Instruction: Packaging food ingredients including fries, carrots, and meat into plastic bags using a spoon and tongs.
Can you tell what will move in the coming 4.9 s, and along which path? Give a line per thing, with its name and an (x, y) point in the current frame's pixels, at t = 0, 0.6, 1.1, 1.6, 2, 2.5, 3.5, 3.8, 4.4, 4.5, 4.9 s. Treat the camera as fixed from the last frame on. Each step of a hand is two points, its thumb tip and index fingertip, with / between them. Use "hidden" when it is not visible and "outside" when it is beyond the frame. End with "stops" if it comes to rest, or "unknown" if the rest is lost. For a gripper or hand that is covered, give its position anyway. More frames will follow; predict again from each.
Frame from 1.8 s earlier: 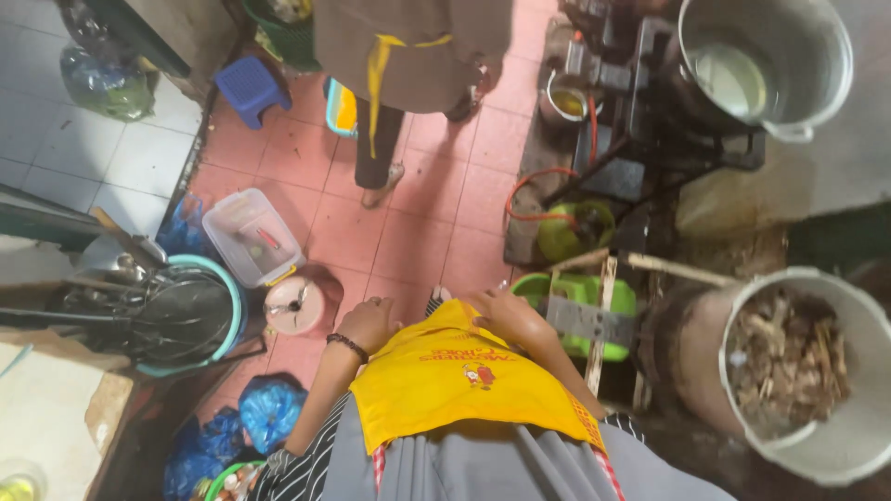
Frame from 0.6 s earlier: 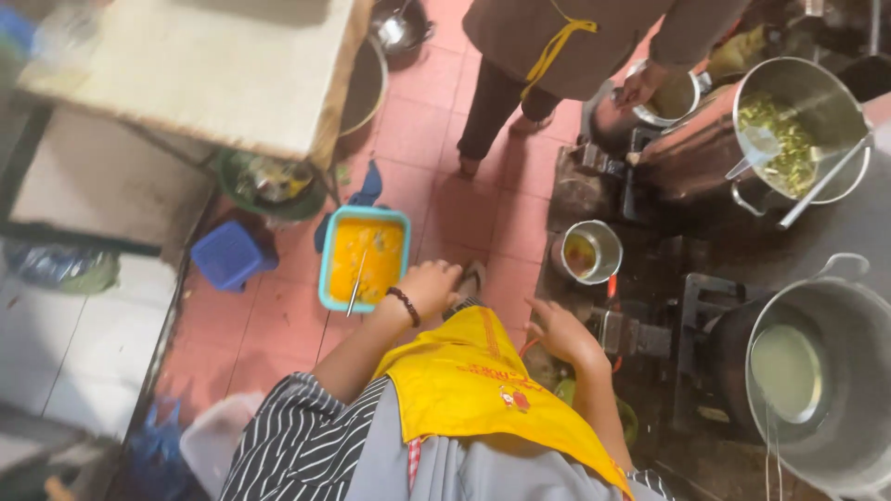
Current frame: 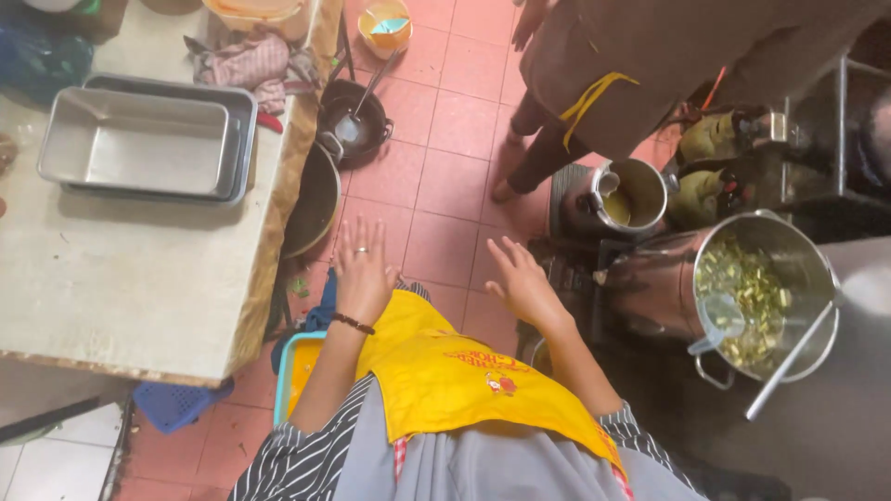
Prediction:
left hand: (400, 270)/(382, 220) outside outside outside outside outside outside outside outside outside outside
right hand: (491, 290)/(494, 245) (503, 43)/(513, 8) outside outside outside outside outside outside outside outside outside

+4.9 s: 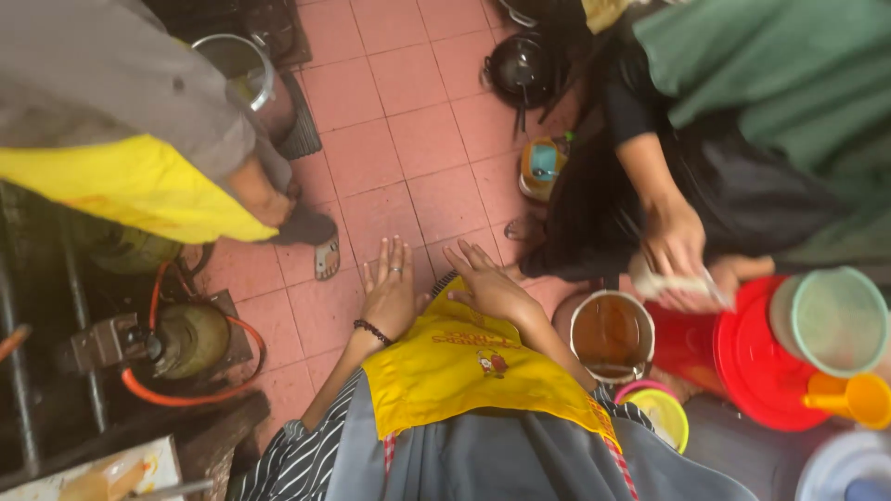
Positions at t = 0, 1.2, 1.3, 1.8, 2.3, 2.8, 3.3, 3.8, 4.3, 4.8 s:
left hand: (427, 300)/(404, 246) outside outside outside outside outside outside outside outside outside
right hand: (449, 299)/(445, 247) outside outside outside outside outside outside outside outside outside

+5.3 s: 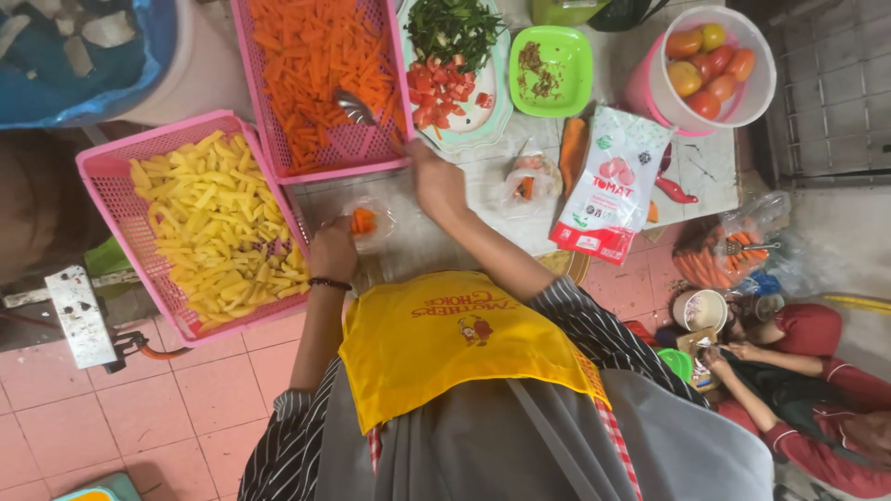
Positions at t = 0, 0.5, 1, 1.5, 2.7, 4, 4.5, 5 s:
clear plastic bag with carrot pieces: (365, 221) (404, 207) (424, 200) (434, 182) (443, 178) (452, 175) stops
metal serving spoon: (366, 116) (446, 161) (457, 144) (456, 138) (473, 122) (563, 78) (548, 105) (563, 108)
left hand: (344, 229)/(351, 220) (384, 217)/(390, 201) (403, 209)/(412, 193) (423, 193)/(422, 171) (432, 190)/(435, 164) (439, 185)/(436, 158) (437, 186)/(441, 158) (438, 184)/(442, 152)
right hand: (419, 160)/(411, 146) (498, 183)/(486, 182) (494, 168)/(485, 165) (490, 160)/(484, 155) (509, 144)/(502, 139) (601, 105)/(596, 92) (573, 135)/(569, 132) (590, 144)/(585, 137)

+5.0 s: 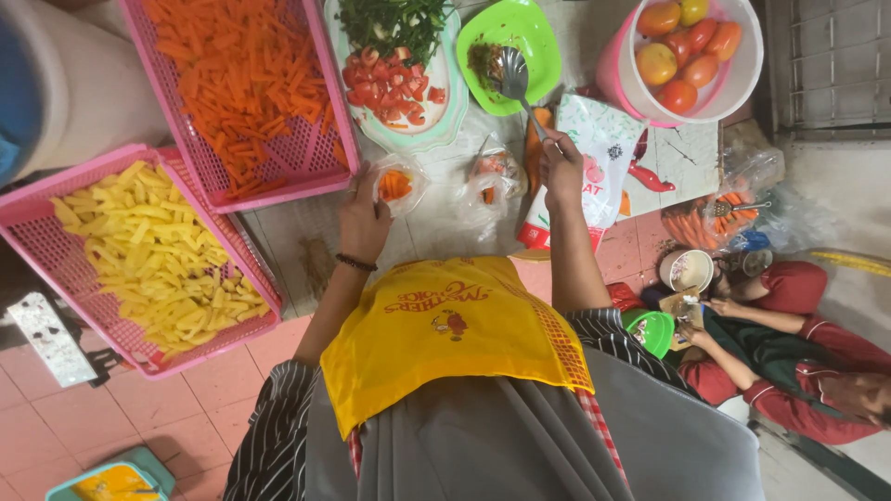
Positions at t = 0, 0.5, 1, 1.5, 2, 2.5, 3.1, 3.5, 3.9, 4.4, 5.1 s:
clear plastic bag with carrot pieces: (397, 184) (389, 195) (387, 199) (372, 227) (303, 346) (149, 478) outside outside outside outside outside
metal serving spoon: (522, 92) (425, 195) (490, 200) (500, 89) (495, 72) stops
clear plastic bag with vegetables: (490, 186) (490, 186) (490, 186) (490, 186) (435, 224) (191, 271) hidden hidden hidden hidden hidden
left hand: (378, 201)/(377, 168) (378, 212)/(369, 176) (372, 223)/(372, 192) (359, 248)/(357, 231) (281, 363)/(286, 343) (144, 498)/(133, 483) outside outside outside outside outside
right hand: (548, 140)/(542, 132) (477, 226)/(467, 216) (502, 207)/(496, 197) (521, 144)/(526, 126) (448, 204)/(437, 191) (221, 269)/(196, 245) outside outside outside outside outside

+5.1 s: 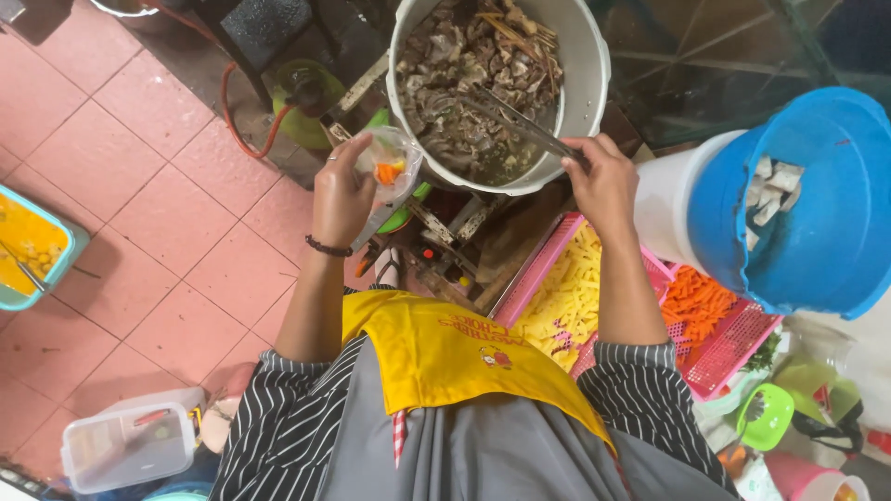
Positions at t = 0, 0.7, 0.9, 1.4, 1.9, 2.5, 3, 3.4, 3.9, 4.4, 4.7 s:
clear plastic bag with carrot pieces: (387, 168) (366, 168) (366, 168) (413, 156) (445, 184) (369, 198) (357, 194) (378, 188) (367, 186) (362, 185) (371, 187)
metal tongs: (526, 127) (491, 162) (503, 156) (543, 156) (497, 201) (523, 167) (537, 149) (522, 118) (545, 137) (555, 128) (522, 93)
large slice of cooked meat: hidden hidden (457, 147) (493, 92) (452, 186) (366, 198) (354, 195) (375, 189) (364, 187) (360, 185) (368, 188)
left hand: (366, 176)/(368, 137) (344, 182)/(348, 141) (345, 183)/(348, 143) (391, 169)/(396, 125) (422, 193)/(438, 153) (336, 210)/(353, 171) (326, 205)/(341, 167) (346, 196)/(362, 158) (332, 196)/(349, 158) (329, 195)/(345, 158) (338, 199)/(351, 160)
right hand: (566, 158)/(569, 140) (539, 165)/(524, 156) (551, 166)/(545, 157) (578, 186)/(577, 175) (573, 229)/(551, 203) (584, 119)/(586, 124) (558, 152)/(567, 145) (561, 146)/(568, 124) (570, 144)/(577, 141) (605, 142)/(612, 135) (555, 125)/(565, 114)

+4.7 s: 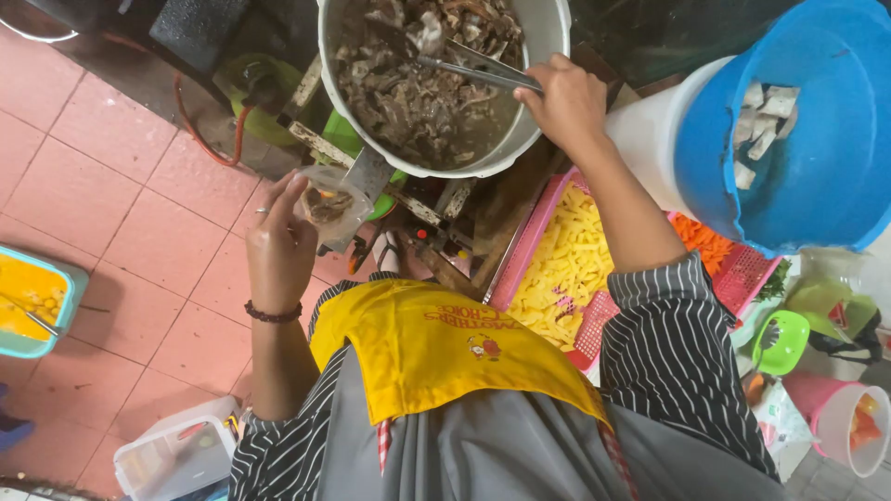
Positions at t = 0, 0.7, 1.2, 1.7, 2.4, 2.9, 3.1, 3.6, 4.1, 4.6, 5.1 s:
clear plastic bag with carrot pieces: (330, 205) (317, 213) (318, 210) (322, 205) (316, 208) (317, 204) (326, 203) (315, 209) (307, 214) (313, 208) (320, 211)
metal tongs: (476, 67) (499, 37) (526, 90) (508, 62) (498, 84) (798, 133) (839, 176) (535, 77) (547, 56) (845, 143) (556, 125)
large slice of cooked meat: (327, 206) (316, 214) (316, 213) (320, 207) (315, 209) (314, 206) (323, 204) (313, 210) (304, 216) (310, 209) (317, 211)
pale bone piece: hidden hidden hidden (429, 59) (444, 63) (789, 33) hidden hidden hidden hidden hidden
grey bone piece: hidden hidden hidden hidden hidden hidden hidden hidden (500, 42) (816, 36) hidden
left hand: (298, 223)/(302, 181) (286, 234)/(285, 189) (283, 232)/(283, 187) (296, 225)/(295, 180) (290, 229)/(287, 185) (285, 223)/(287, 178) (293, 219)/(300, 176) (289, 231)/(285, 186) (282, 237)/(276, 192) (288, 228)/(284, 182) (293, 231)/(293, 187)
right hand: (518, 96)/(527, 82) (538, 67)/(545, 40) (560, 95)/(570, 94) (547, 87)/(557, 69) (532, 101)/(541, 93) (794, 207)/(815, 205) (815, 269)/(843, 252) (587, 93)/(593, 96) (593, 72)/(600, 79) (832, 229)/(854, 221) (591, 159)/(603, 141)

